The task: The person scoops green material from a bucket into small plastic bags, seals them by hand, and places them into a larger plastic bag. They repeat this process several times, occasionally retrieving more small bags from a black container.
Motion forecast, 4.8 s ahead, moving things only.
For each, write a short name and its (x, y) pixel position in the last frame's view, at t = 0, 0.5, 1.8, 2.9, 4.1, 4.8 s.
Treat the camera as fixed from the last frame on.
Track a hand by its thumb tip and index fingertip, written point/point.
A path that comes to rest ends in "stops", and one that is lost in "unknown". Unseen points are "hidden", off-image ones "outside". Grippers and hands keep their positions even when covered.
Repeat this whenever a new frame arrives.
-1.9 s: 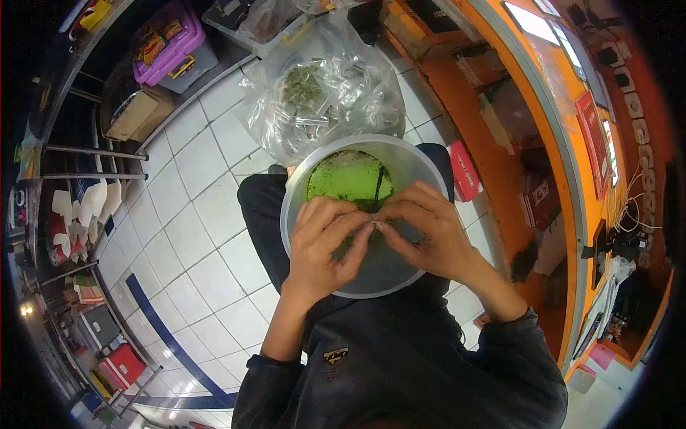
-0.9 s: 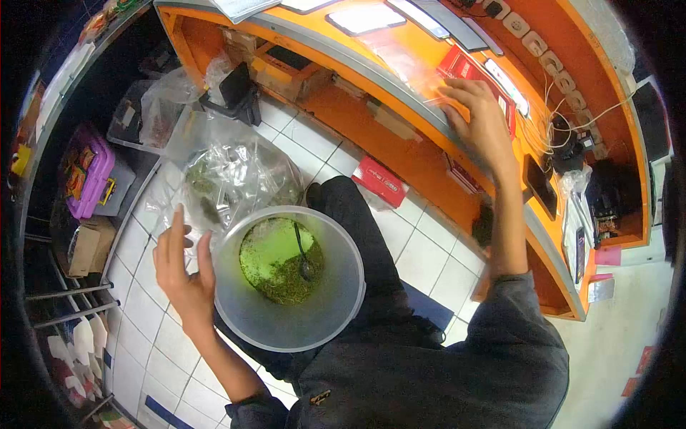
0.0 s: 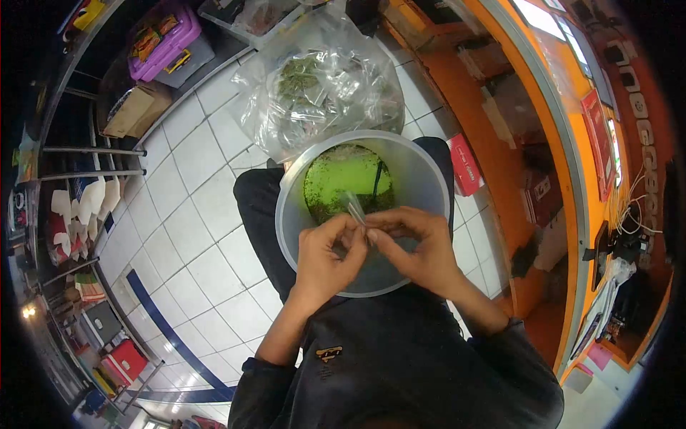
black plastic spoon: (376, 183) (376, 183) (376, 183) (402, 168) (382, 215) hidden
small clear zip bag: (356, 211) (369, 233) (368, 248) (263, 245) (359, 235) (342, 229)
left hand: (360, 227)/(358, 234) (371, 238)/(370, 247) (373, 260)/(378, 216) (284, 253)/(255, 215) (370, 238)/(350, 203) (363, 230)/(324, 189)
right hand: (372, 234)/(370, 216) (376, 234)/(373, 235) (379, 251)/(373, 248) (376, 184)/(379, 183) (397, 229)/(397, 218) (376, 239)/(363, 220)

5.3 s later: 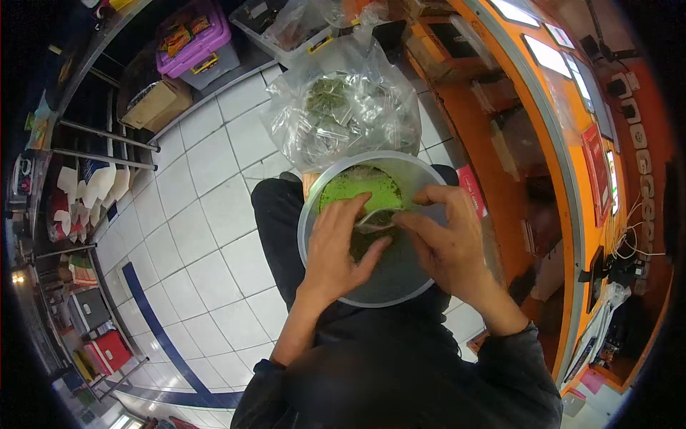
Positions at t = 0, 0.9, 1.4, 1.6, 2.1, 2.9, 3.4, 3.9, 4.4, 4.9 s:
small clear zip bag: (374, 227) (380, 231) (397, 219) (401, 189) (350, 107) (330, 96) hidden hidden hidden hidden
stack of empty clear zip bags: (561, 94) (561, 94) (561, 94) (561, 94) (561, 94) (557, 94) (567, 96) (569, 108) (566, 123) (569, 118)
clear plastic wrapper with red strip: hidden hidden hidden hidden hidden hidden (565, 92) (565, 100) (561, 118) (563, 111)
left hand: (374, 230)/(368, 193) (380, 225)/(386, 215) (371, 210)/(375, 204) (349, 182)/(354, 177) (338, 137)/(345, 106) (339, 123)/(335, 114) (485, 88)/(491, 74) (554, 109)/(559, 103) (556, 109)/(560, 111) (551, 105)/(554, 98)
right hand: (411, 232)/(401, 213) (399, 224)/(406, 211) (418, 203)/(438, 201) (450, 186)/(459, 179) (578, 153)/(580, 151) (575, 136)/(575, 125) (575, 126)/(577, 124) (577, 138)/(580, 125) (569, 132)/(571, 120) (579, 136)/(583, 127)

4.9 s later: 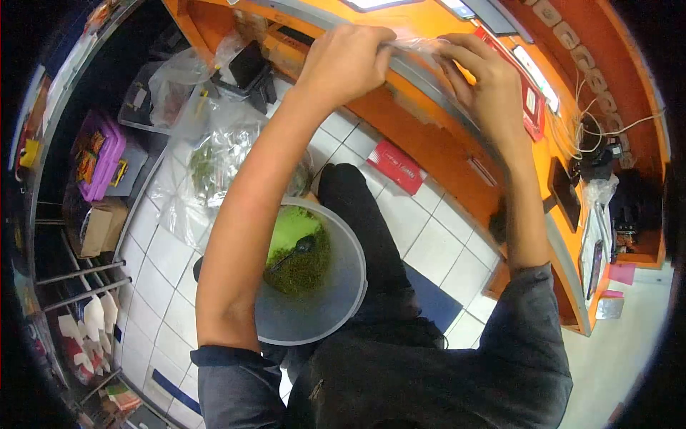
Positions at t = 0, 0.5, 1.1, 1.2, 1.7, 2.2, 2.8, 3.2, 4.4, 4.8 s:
translucent plastic bucket with green base: (295, 268) (295, 268) (295, 268) (295, 268) (300, 263) (311, 239) (294, 241) (278, 233) (283, 231) (280, 224)
stack of empty clear zip bags: (418, 46) (496, 43) (303, 262) stops
clear plastic wrapper with red strip: (405, 44) (327, 17) (182, 166) (194, 160) (214, 52) (247, 68) (252, 94) (251, 99) (247, 113) (259, 128)
crumpled clear plastic waste: (229, 54) (229, 54) (229, 54) (229, 54) (229, 54) (247, 74) (251, 100) (250, 103) (245, 115) (258, 132)
left hand: (387, 47)/(391, 35) (295, 19)/(284, 19) (167, 161)/(178, 153) (182, 164)/(192, 152) (205, 250)/(211, 214) (205, 239)/(214, 217) (196, 226)/(208, 215) (192, 213)/(198, 203) (200, 230)/(203, 197) (197, 222)/(206, 203)
right hand: (441, 58)/(441, 45) (537, 63)/(536, 49) (221, 196)/(216, 161) (197, 138)/(203, 102) (214, 42)/(215, 38) (240, 90)/(242, 88) (243, 99)/(255, 99) (247, 106)/(245, 100) (244, 115)/(254, 109) (258, 130)/(261, 129)

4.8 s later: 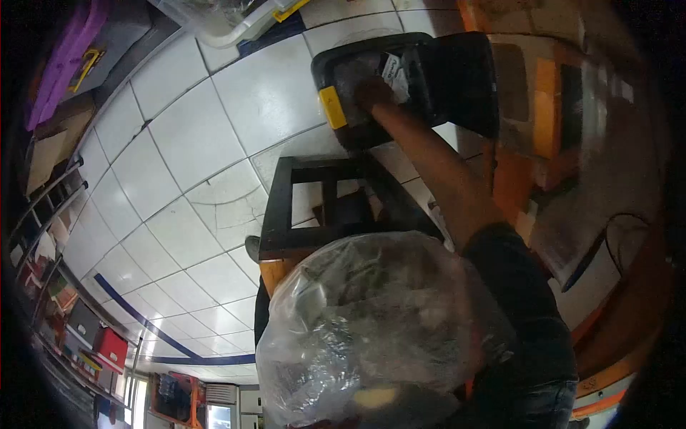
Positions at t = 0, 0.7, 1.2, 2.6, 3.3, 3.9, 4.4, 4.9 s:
translucent plastic bucket with green base: (394, 408) (375, 401) stops
stack of empty clear zip bags: (346, 336) (346, 336) (351, 314) (354, 343) (349, 323) stops
left hand: outside/(342, 413) outside outside outside outside outside outside outside
right hand: (360, 87)/(363, 85) outside (356, 366)/(358, 355) outside outside outside outside outside

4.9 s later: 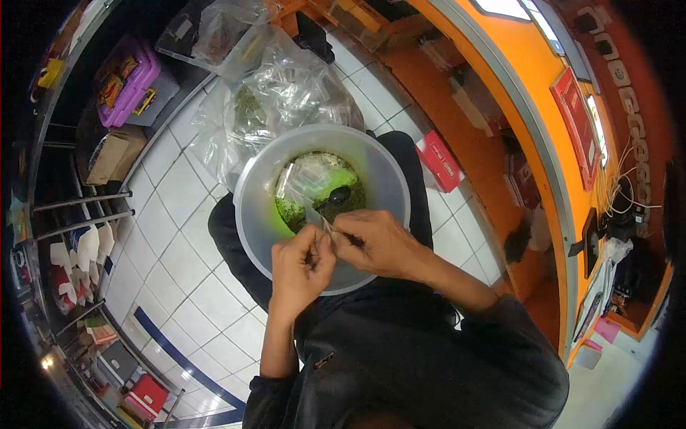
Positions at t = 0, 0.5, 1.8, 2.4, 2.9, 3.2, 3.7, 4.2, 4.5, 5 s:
black plastic spoon: (327, 201) (327, 201) hidden (327, 178) (324, 191) (334, 178) (380, 174) (373, 212) (383, 205) (307, 200)
small clear zip bag: (317, 218) (328, 222) (233, 279) (232, 276) (233, 277) (258, 268) (290, 260) (334, 241) (302, 236) (314, 248)
left hand: (329, 238)/(325, 247) (317, 232)/(313, 244) (251, 282)/(218, 253) (249, 280)/(219, 250) (253, 281)/(220, 251) (268, 273)/(238, 242) (299, 263)/(270, 229) (344, 241)/(314, 215) (313, 237)/(281, 220) (313, 253)/(306, 241)
right hand: (336, 239)/(346, 234) (346, 235)/(346, 223) (313, 213)/(316, 212) (316, 172)/(322, 168) (307, 188)/(317, 190) (316, 171)/(323, 175) (385, 163)/(380, 168) (368, 236)/(365, 223) (391, 243)/(387, 228) (334, 245)/(330, 234)

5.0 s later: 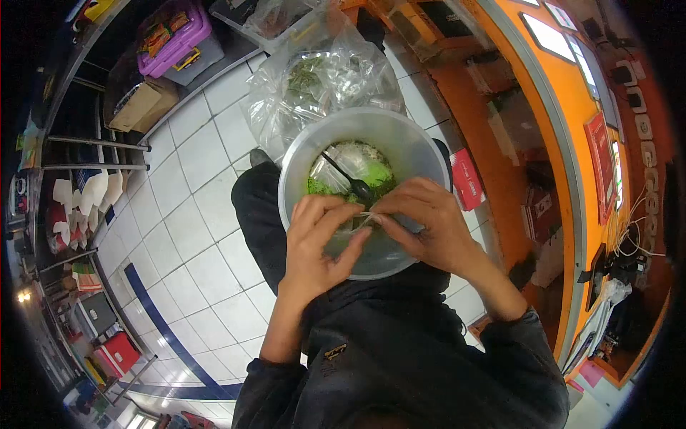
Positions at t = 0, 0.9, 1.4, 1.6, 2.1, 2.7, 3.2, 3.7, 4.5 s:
small clear zip bag: (361, 221) (358, 212) (284, 80) (303, 69) hidden hidden hidden hidden hidden
small clear zip bag: hidden hidden hidden hidden (320, 166) (383, 198) (359, 208) (363, 210) (371, 196)
left hand: (358, 227)/(357, 212) (330, 219)/(332, 211) (263, 76)/(262, 78) (290, 64)/(290, 58) (293, 158)/(296, 130) (370, 218)/(361, 223) (378, 229)/(374, 237) (374, 226)/(365, 236) (383, 216)/(375, 219)
right hand: (381, 222)/(381, 210) (380, 205)/(382, 197) (341, 153)/(343, 149) (331, 149)/(340, 144) (346, 167)/(346, 158) (406, 193)/(413, 179) (380, 222)/(379, 216) (380, 230)/(386, 233) (390, 219)/(399, 219)

